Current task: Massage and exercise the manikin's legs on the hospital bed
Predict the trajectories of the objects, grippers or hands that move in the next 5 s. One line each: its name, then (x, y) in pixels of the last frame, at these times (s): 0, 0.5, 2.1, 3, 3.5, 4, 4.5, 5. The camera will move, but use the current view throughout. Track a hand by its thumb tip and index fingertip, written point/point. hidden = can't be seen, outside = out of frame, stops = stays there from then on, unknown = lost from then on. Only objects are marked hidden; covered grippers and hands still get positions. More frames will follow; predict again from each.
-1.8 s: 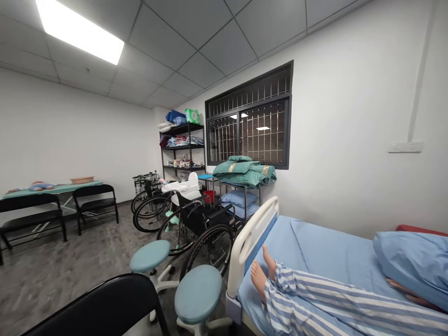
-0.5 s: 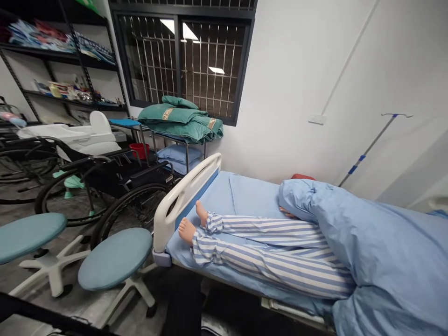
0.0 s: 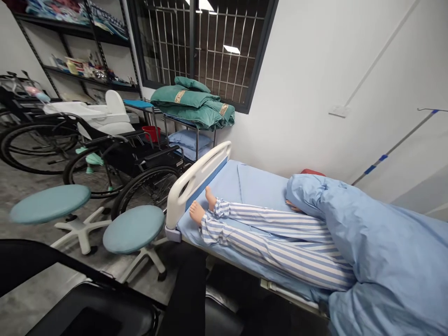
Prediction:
manikin leg in striped pajamas: (270, 252) (270, 252) (270, 252) (261, 238) stops

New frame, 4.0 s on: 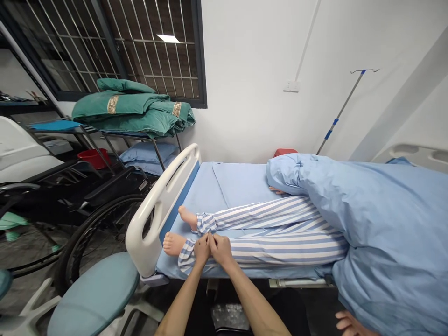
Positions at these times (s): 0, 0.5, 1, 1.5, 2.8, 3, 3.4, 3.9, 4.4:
manikin leg in striped pajamas: (251, 250) (250, 248) (254, 249) (260, 248) (282, 251) (284, 249) (287, 249) (287, 247) (278, 246)
right hand: (211, 237)/(212, 249) (222, 231)/(221, 241) (239, 229)/(238, 239) (256, 227)/(254, 237) (297, 229)/(292, 237) (299, 229)/(295, 238) (306, 228)/(301, 235) (324, 224)/(316, 232) (327, 224)/(318, 229)

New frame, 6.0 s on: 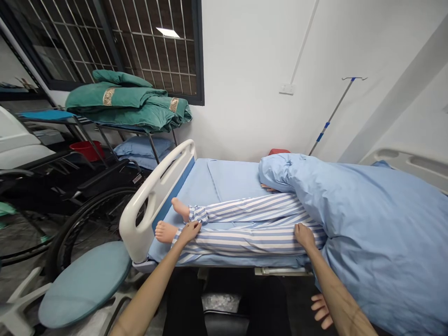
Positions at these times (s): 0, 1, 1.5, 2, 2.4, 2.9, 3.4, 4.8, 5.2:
manikin leg in striped pajamas: (238, 241) (240, 241) (238, 241) (235, 239) (238, 239) (234, 239) (237, 237) (250, 239) (252, 238)

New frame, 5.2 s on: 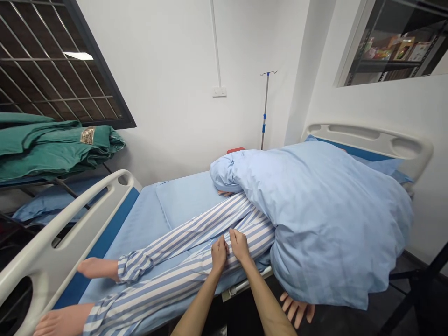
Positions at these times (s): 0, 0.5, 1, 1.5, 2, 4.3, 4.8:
manikin leg in striped pajamas: (195, 273) (199, 269) (202, 268) (197, 270) (192, 277) (182, 280) (181, 280)
left hand: (224, 234)/(227, 247) (236, 229)/(239, 242) (247, 223)/(249, 234) (242, 227)/(245, 239) (144, 271)/(140, 284) (139, 280)/(140, 290) (136, 279)/(133, 293)
right hand: (231, 230)/(230, 241) (244, 222)/(244, 234) (257, 213)/(254, 222) (260, 214)/(256, 220) (258, 216)/(257, 222) (138, 272)/(137, 284) (146, 274)/(146, 285)

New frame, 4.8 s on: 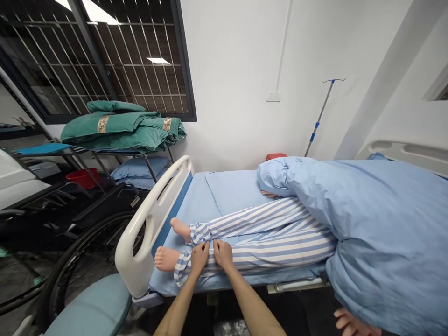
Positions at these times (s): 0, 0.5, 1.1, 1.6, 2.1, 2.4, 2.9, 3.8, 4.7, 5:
manikin leg in striped pajamas: (242, 256) (242, 256) (243, 255) (243, 255) (246, 254) (246, 254) (250, 252) (255, 253) (261, 252) (262, 250)
left hand: (209, 242)/(207, 252) (216, 241)/(219, 248) (225, 240)/(228, 247) (234, 238)/(237, 247) (246, 234)/(248, 243) (246, 232)/(248, 242) (260, 232)/(262, 241) (276, 228)/(278, 237) (290, 225)/(292, 234) (295, 227)/(296, 236)
right hand: (215, 241)/(213, 249) (225, 236)/(224, 246) (234, 234)/(236, 246) (246, 229)/(249, 241) (256, 230)/(256, 241) (252, 234)/(250, 245) (268, 230)/(266, 240) (283, 227)/(281, 236) (298, 224)/(293, 232) (301, 223)/(298, 230)

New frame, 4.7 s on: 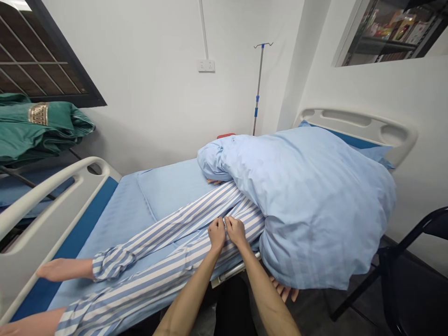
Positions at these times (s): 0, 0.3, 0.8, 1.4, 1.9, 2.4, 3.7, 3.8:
manikin leg in striped pajamas: (182, 266) (183, 263) (187, 262) (190, 261) (181, 270) (184, 271) (167, 278) (166, 279)
left hand: (220, 219)/(223, 228) (226, 219)/(227, 229) (235, 213)/(237, 222) (244, 211)/(247, 220) (175, 244)/(181, 255) (111, 281)/(117, 291) (106, 288)/(114, 288) (106, 289)/(115, 288)
right hand: (228, 216)/(226, 225) (232, 212)/(231, 220) (242, 207)/(241, 216) (249, 202)/(247, 209) (249, 205)/(249, 213) (245, 211)/(247, 219) (99, 286)/(106, 297) (86, 291)/(95, 301)

